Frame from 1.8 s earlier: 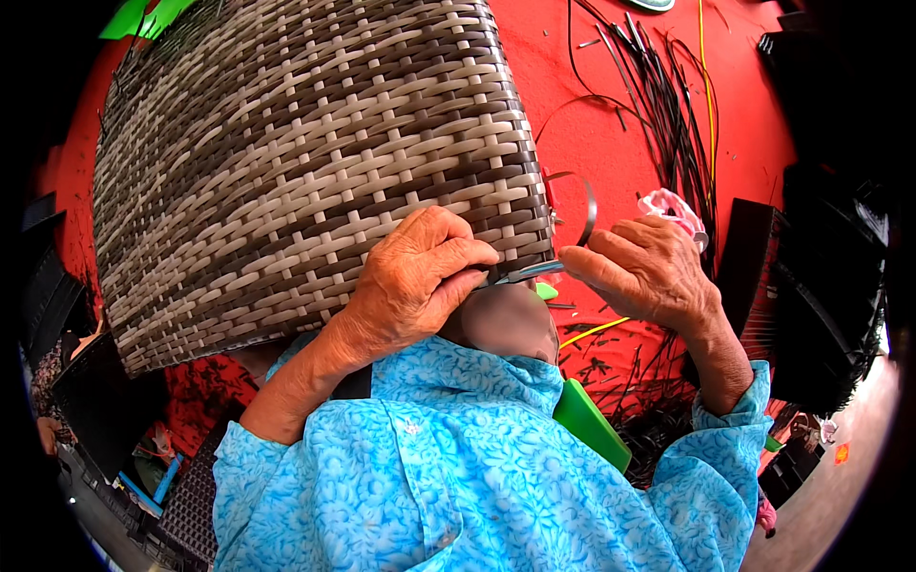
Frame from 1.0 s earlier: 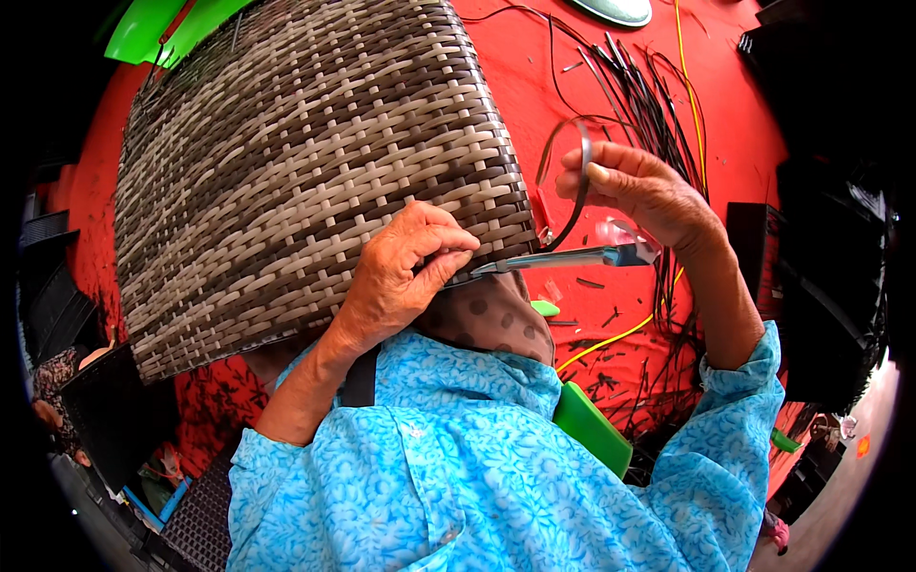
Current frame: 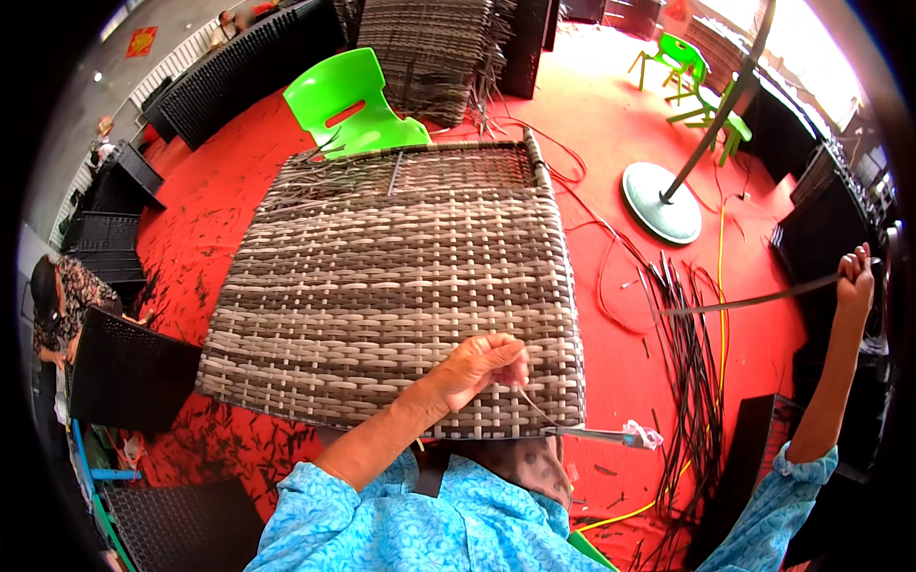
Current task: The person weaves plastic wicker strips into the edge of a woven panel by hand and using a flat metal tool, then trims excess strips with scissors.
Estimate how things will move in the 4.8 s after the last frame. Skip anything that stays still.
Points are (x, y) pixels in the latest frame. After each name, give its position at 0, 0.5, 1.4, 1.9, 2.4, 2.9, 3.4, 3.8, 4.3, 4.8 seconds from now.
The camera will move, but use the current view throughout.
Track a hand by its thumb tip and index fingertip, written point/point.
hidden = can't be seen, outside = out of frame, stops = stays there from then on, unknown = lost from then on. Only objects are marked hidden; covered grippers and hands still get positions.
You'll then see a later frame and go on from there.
long grey-brown plastic wicker strip: (723, 305) (552, 292) (577, 373) (622, 410) (614, 414) (616, 405) (617, 404) (613, 406) (600, 412) (602, 413)
left hand: (515, 335)/(522, 354) (470, 277)/(491, 274) (554, 360)/(562, 344) (528, 440)/(540, 425) (523, 447)/(540, 433) (526, 449)/(540, 432) (529, 444)/(540, 425) (531, 446)/(540, 428) (529, 450)/(538, 432) (533, 443)/(540, 427)
right hand: (863, 238)/(863, 242) (622, 291)/(609, 274) (600, 384)/(600, 372) (594, 443)/(604, 445) (585, 443)/(596, 444) (579, 441)/(589, 441) (578, 442)/(586, 442) (578, 439)/(585, 439) (561, 440)/(569, 440) (577, 438)/(581, 436)

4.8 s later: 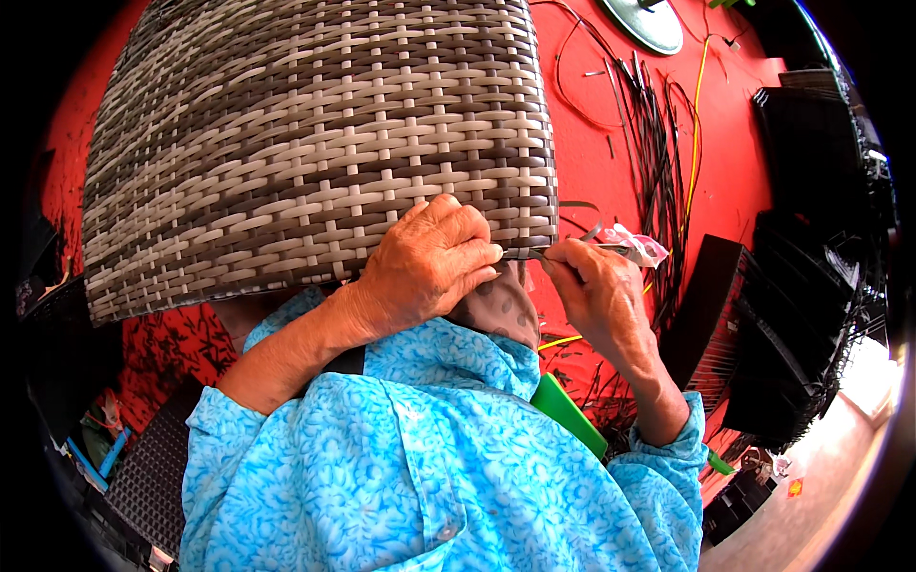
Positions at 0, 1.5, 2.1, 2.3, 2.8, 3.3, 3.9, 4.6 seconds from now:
flat metal tool with pink-wrapped handle: (608, 247) (583, 250) (585, 254) (584, 255) (586, 237) (649, 252) (588, 229) (562, 212)
long grey-brown plastic wicker strip: (587, 232) (594, 230) (311, 239) (284, 246) (640, 173) (318, 239) (476, 243) (476, 248)
left hand: (486, 271)/(496, 248) (499, 245)/(484, 236) (78, 325)/(79, 327) (69, 364)/(68, 374) (465, 256)/(445, 235) (171, 316)/(157, 323) (467, 259)/(446, 249) (465, 267)/(437, 264)
right hand: (550, 264)/(554, 261) (646, 247)/(639, 241) (617, 283)/(606, 237) (596, 274)/(608, 242) (589, 241)/(603, 236) (629, 236)/(624, 248) (564, 218)/(532, 211) (529, 220)/(512, 179)

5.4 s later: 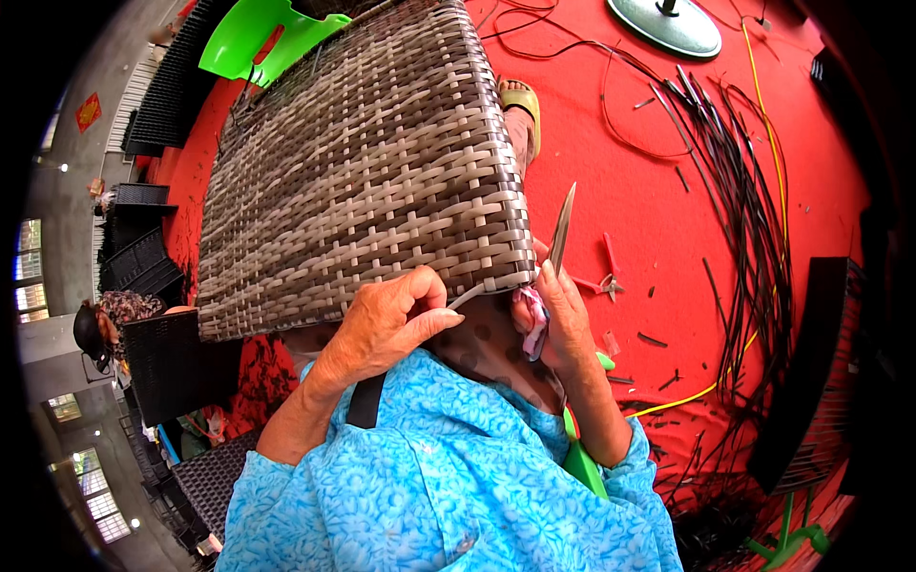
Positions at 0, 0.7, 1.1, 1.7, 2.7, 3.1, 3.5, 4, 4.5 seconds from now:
flat metal tool with pink-wrapped handle: (560, 246) (562, 243) (563, 245) (573, 291) (509, 301) (514, 309) (515, 291) (529, 289) (530, 320)
long grey-brown plastic wicker strip: (467, 295) (490, 284) (492, 287) (472, 306) (464, 320) (471, 325) (468, 323) (467, 317) (461, 316)
left hand: (456, 315)/(430, 307) (455, 311)/(475, 269) (452, 316)/(475, 278) (439, 374)/(456, 322) (426, 377)/(443, 335) (431, 382)/(451, 342) (428, 377)/(446, 349) (418, 357)/(440, 327) (416, 360)/(440, 330)
right hand: (538, 259)/(517, 235) (513, 259)/(525, 227) (518, 262)/(529, 228) (573, 315)/(572, 267) (559, 333)/(529, 283) (562, 356)/(535, 290) (570, 310)/(526, 277) (565, 295)/(537, 270) (555, 348)/(534, 306)

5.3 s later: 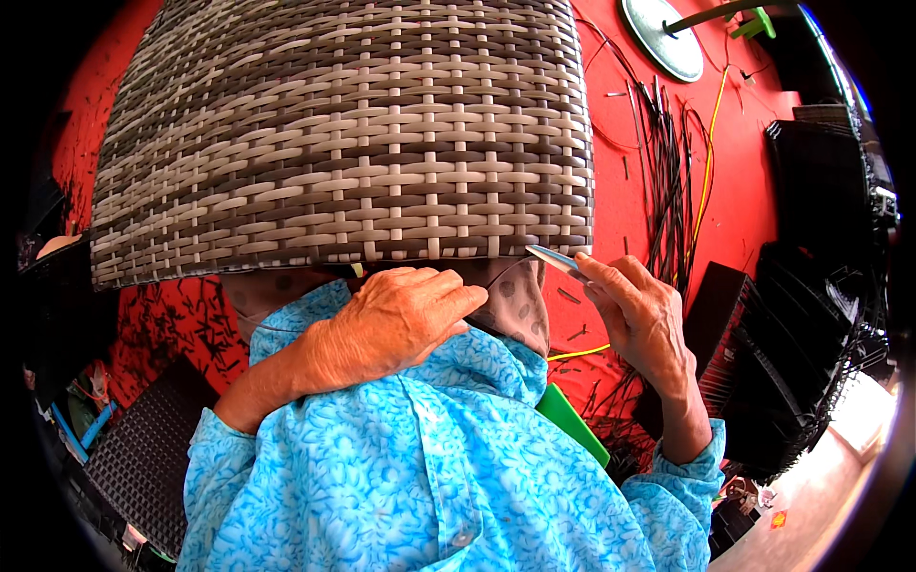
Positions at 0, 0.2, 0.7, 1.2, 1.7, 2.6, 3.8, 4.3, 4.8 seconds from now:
flat metal tool with pink-wrapped handle: (564, 263) (561, 258) (552, 252) (523, 256) (544, 248) stops
long grey-brown plastic wicker strip: (501, 272) (499, 272) (496, 272) (447, 288) (464, 265) (331, 347) (556, 252) (606, 462) (539, 567)
left hand: (460, 329)/(474, 298) (462, 330)/(472, 300) (460, 315)/(468, 282) (431, 250)/(422, 232) (417, 312)/(414, 269) (67, 311)/(109, 268) (578, 242)/(572, 277) (461, 303)/(469, 280) (516, 340)/(558, 327)
right hand: (593, 289)/(583, 255) (597, 276)/(582, 246) (602, 262)/(573, 237) (572, 260)/(545, 238) (562, 260)/(550, 229) (537, 327)/(531, 313) (579, 117)/(543, 76) (593, 291)/(598, 284) (580, 272)/(591, 267)

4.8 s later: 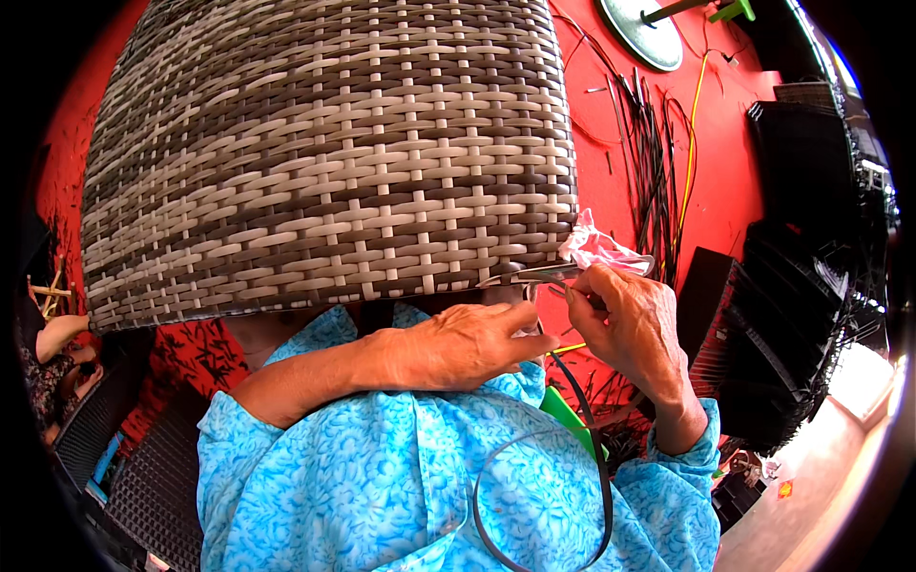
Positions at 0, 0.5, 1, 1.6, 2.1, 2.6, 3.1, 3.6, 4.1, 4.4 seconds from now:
flat metal tool with pink-wrapped handle: (558, 272) (558, 272) (558, 272) (558, 272) (558, 272) (558, 272) (558, 272) (558, 272) (558, 272) (569, 256)
long grey-brown plastic wicker strip: (551, 561) (537, 557) (532, 545) (533, 538) (429, 396) (436, 406) (435, 410) (425, 433) (414, 426) (410, 409)
left hand: (515, 355)/(554, 341) (516, 353)/(540, 335) (504, 351)/(528, 333) (476, 361)/(513, 339) (436, 296)/(439, 217) unknown
right hand: (574, 291)/(584, 286) (540, 286)/(554, 285) (539, 283)/(551, 284) (537, 282)/(547, 280) (530, 276)/(541, 274) (541, 280)/(547, 274) (531, 277)/(533, 270) (543, 283)/(549, 277) (526, 280)/(533, 276) (626, 242)/(631, 231)

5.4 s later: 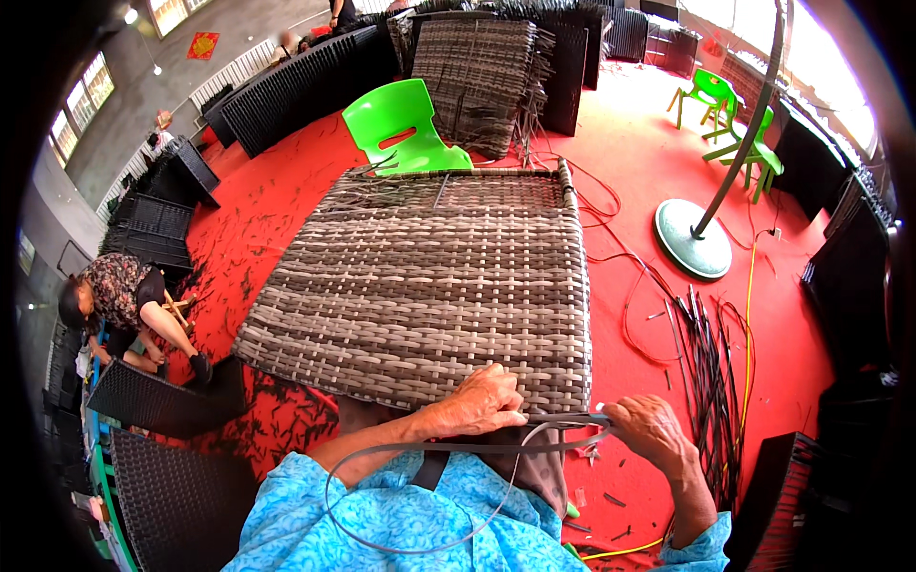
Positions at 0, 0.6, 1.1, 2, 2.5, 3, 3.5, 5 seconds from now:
flat metal tool with pink-wrapped handle: (575, 419) (666, 386) (630, 426) (626, 410) (603, 398) (594, 390) stops
long grey-brown plastic wicker strip: (415, 448) (345, 424) (505, 414) (500, 415) (429, 421) (431, 419) (413, 422) (431, 428)
left hand: (522, 419)/(504, 410) (179, 393)/(172, 400) (475, 423)/(465, 398) (470, 423)/(463, 417) (340, 420)/(333, 425) (345, 420)/(339, 423) (329, 426)/(327, 426) (515, 421)/(539, 402)
right hand: (614, 418)/(617, 411) (641, 387)/(631, 394) (586, 440)/(588, 419) (595, 405)/(598, 389) (564, 413)/(586, 389) (555, 406)/(575, 393) (558, 404)/(565, 398) (565, 398)/(567, 393)

